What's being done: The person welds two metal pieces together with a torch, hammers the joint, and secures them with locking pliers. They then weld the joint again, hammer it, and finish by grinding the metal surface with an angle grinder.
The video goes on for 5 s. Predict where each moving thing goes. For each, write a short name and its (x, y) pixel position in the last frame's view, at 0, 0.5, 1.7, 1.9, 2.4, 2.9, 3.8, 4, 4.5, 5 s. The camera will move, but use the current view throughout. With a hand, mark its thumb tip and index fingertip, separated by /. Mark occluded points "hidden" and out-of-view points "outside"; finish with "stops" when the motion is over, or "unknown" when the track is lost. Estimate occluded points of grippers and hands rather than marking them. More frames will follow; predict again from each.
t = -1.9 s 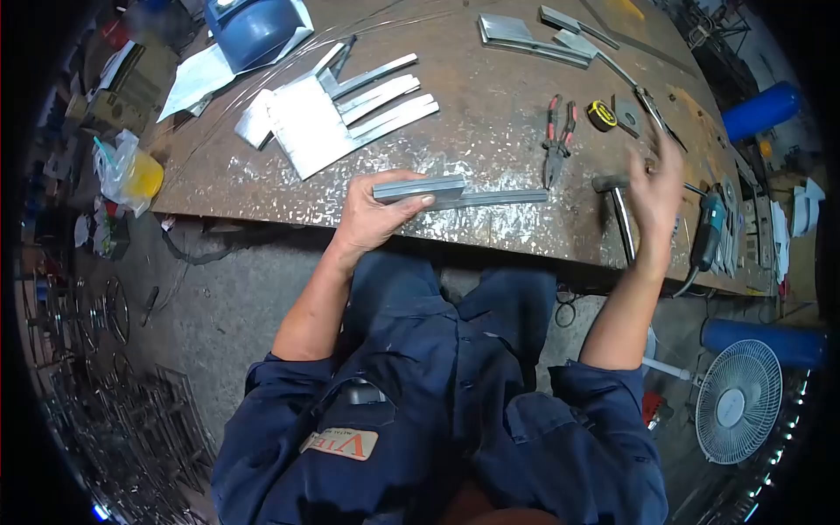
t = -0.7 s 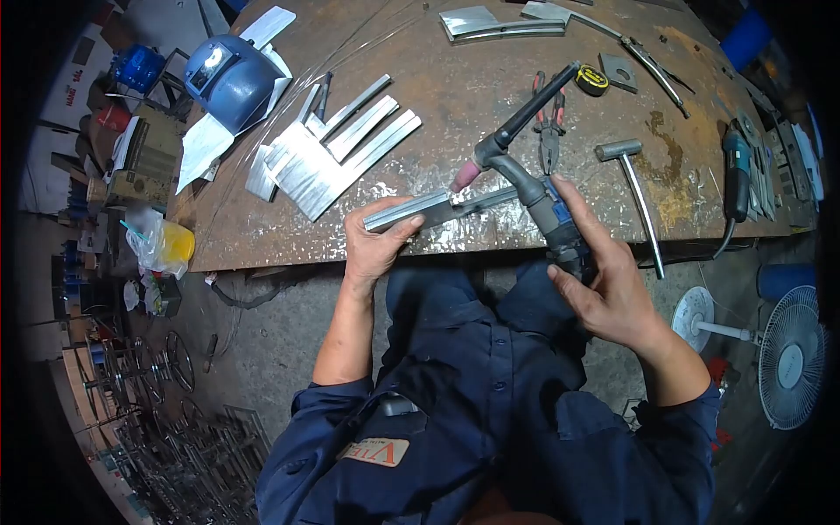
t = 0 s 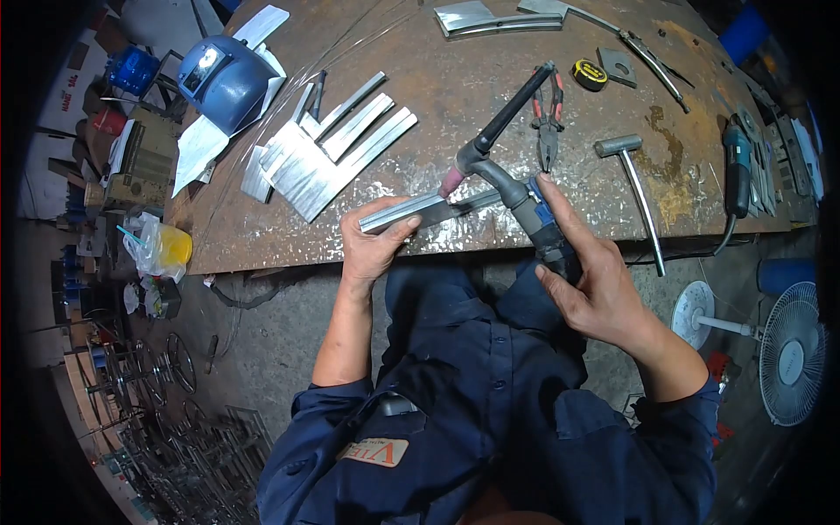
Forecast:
metal plate-and-bar workpiece: (437, 210) (439, 209) (439, 209) (439, 208) (434, 210) (440, 209) (438, 207) (440, 215) (434, 270) (431, 270)
welding torch with pink nozzle: (514, 194) (513, 194) (524, 193) (519, 195) (509, 197) (599, 156) (686, 156) stops
steel hammer: (635, 182) (635, 182) (635, 182) (635, 182) (635, 182) (635, 182) (628, 164) (629, 156) (469, 212) (436, 186)
left hand: (419, 219)/(411, 200) (418, 218)/(411, 200) (417, 218)/(409, 200) (418, 218)/(410, 201) (419, 218)/(411, 201) (418, 219)/(410, 206) (411, 227)/(401, 214) (415, 236)/(411, 231) (406, 273)/(415, 256) (408, 273)/(418, 263)
right hand: (551, 274)/(544, 182) (551, 268)/(546, 174) (551, 271)/(556, 180) (549, 273)/(552, 183) (544, 270)/(543, 181) (607, 229)/(644, 146) (619, 177)/(637, 164) (631, 166)/(643, 167) (486, 238)/(464, 208) (428, 219)/(407, 209)

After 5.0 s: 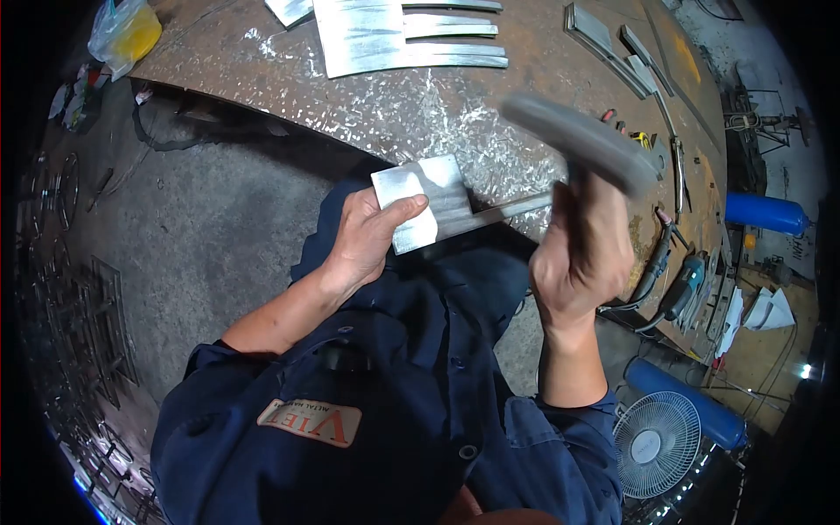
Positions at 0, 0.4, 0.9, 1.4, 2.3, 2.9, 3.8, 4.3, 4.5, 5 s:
metal plate-and-bar workpiece: (444, 210) (445, 210) (492, 159) (510, 128) (543, 162) (547, 166) stops
welding torch with pink nozzle: (661, 247) (661, 247) (661, 247) (661, 247) (661, 247) (661, 247) (661, 247) (661, 247) (661, 247) (679, 268)
steel hammer: (577, 157) (584, 160) (664, 254) stops
left hand: (419, 200)/(431, 195) (419, 200)/(430, 196) (451, 164)/(468, 170) (481, 161)/(525, 195) (542, 162)/(540, 136) (545, 162)/(542, 140) (540, 160)/(549, 143) (540, 160)/(550, 146) (542, 162)/(551, 146) (549, 166)/(550, 145)
right hand: (554, 179)/(566, 161) (579, 189)/(591, 154) (555, 225)/(563, 216) (520, 184)/(544, 163) (549, 188)/(571, 166) (570, 202)/(583, 177) (544, 211)/(573, 178) (546, 214)/(571, 181) (606, 223)/(633, 210) (655, 292)/(667, 296)

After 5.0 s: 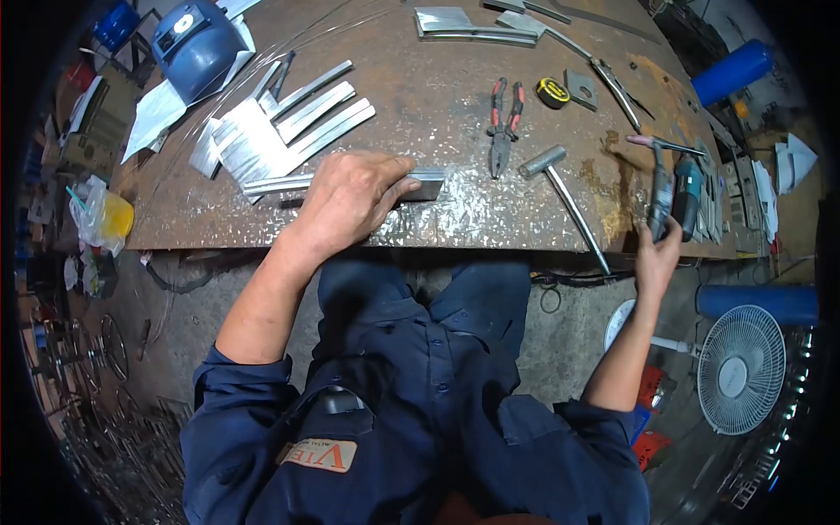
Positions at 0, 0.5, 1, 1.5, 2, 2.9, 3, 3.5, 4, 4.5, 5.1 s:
metal plate-and-bar workpiece: (417, 182) (421, 182) (420, 181) (419, 181) (422, 181) (420, 181) (420, 182) (402, 187) (401, 192) stops
welding torch with pink nozzle: (660, 184) (547, 204) (515, 200) (505, 202) (504, 204) (592, 179) (633, 177) (657, 191) stops
steel hammer: (566, 197) (566, 197) (566, 197) (566, 197) (566, 197) (566, 197) (566, 197) (566, 197) (519, 159) (527, 124) (496, 130)
left hand: (413, 184)/(407, 166) (412, 183)/(408, 165) (412, 185)/(408, 165) (414, 184)/(408, 166) (415, 184)/(410, 164) (413, 184)/(407, 166) (410, 187)/(407, 164) (349, 205)/(405, 174) (358, 211)/(406, 172) (353, 210)/(405, 173) (361, 212)/(411, 174)
right hand: (645, 223)/(663, 220) (552, 282)/(581, 201) (520, 272)/(553, 199) (514, 271)/(542, 201) (516, 271)/(538, 201) (578, 247)/(622, 187) (627, 227)/(662, 183) (596, 194)/(612, 179) (524, 179)/(520, 145) (504, 161)/(513, 127) (500, 168)/(495, 129)

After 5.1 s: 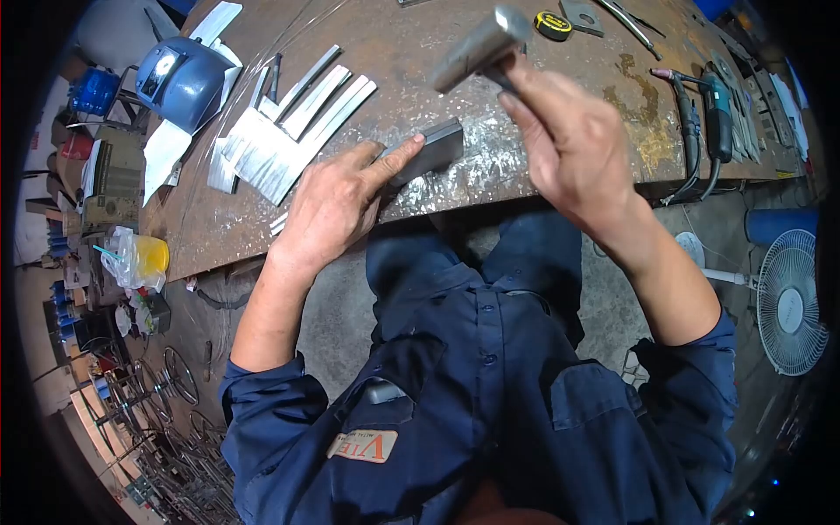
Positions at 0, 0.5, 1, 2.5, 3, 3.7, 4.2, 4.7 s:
metal plate-and-bar workpiece: (423, 156) (409, 166) (395, 241) (376, 230) (399, 172) (420, 172) (412, 158) (427, 173)
steel hammer: (496, 68) (528, 138) (449, 154) (490, 93) (532, 81) stops
silver locking pliers: (630, 22) (630, 22) (630, 22) (630, 22) (630, 22) (630, 22) (630, 22) (609, 8)
left hand: (381, 186)/(420, 135) (378, 156)/(369, 153) (367, 234)/(378, 258) (356, 223)/(376, 238) (369, 168)/(402, 164) (418, 148)/(413, 86) (358, 139)/(367, 136) (405, 172)/(417, 129)
right hand: (508, 105)/(490, 65) (544, 159)/(534, 127) (460, 178)/(432, 151) (500, 105)/(490, 82) (485, 217)/(448, 237) (492, 200)/(495, 206) (477, 233)/(478, 192) (626, 33)/(630, 26)

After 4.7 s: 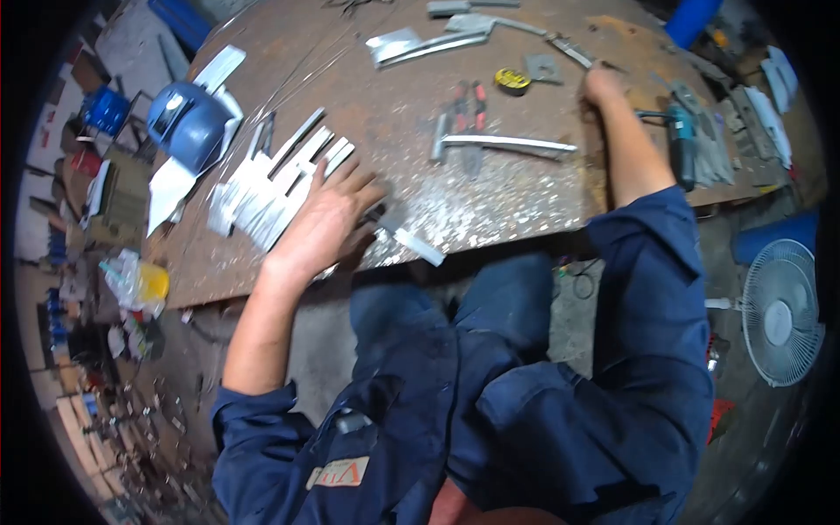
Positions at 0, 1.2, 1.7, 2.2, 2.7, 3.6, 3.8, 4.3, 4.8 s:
metal plate-and-bar workpiece: (387, 228) (364, 211) (365, 211) (364, 209) (364, 208) (363, 207) (364, 206) (363, 205) (372, 204)
silver locking pliers: (574, 54) (552, 269) (483, 298) (483, 296) (481, 293) (480, 291) (479, 291) (480, 284) (497, 268)
left hand: (369, 228)/(379, 190) (422, 255)/(429, 241) stops
right hand: (589, 78)/(594, 70) (558, 339)/(533, 267) (510, 325)/(468, 302) (511, 328)/(475, 316) (510, 328)/(476, 315) (502, 331)/(484, 329) (501, 331)/(486, 329) (497, 329)/(496, 327) (524, 303)/(523, 313)

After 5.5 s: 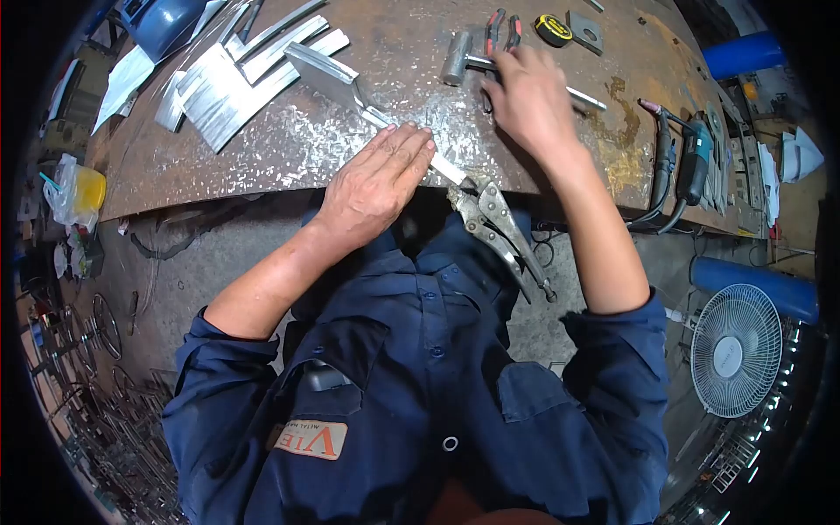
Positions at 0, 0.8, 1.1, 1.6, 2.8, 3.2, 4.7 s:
welding torch with pink nozzle: (664, 144) (664, 144) (664, 144) (664, 144) (668, 146) (659, 238) (514, 236)
steel hammer: (483, 64) (512, 159) (520, 158) (492, 147) (542, 123) stops
left hand: (406, 184)/(431, 143) (410, 176)/(430, 144) (412, 176)/(431, 145) (409, 180)/(433, 144) (408, 179)/(445, 148) (409, 185)/(447, 150) unknown
right hand: (490, 76)/(501, 69) (509, 178)/(495, 148) (506, 178)/(503, 141) (505, 163)/(499, 133) (658, 162)/(670, 166) (638, 273)/(668, 240) (482, 292)/(538, 248)

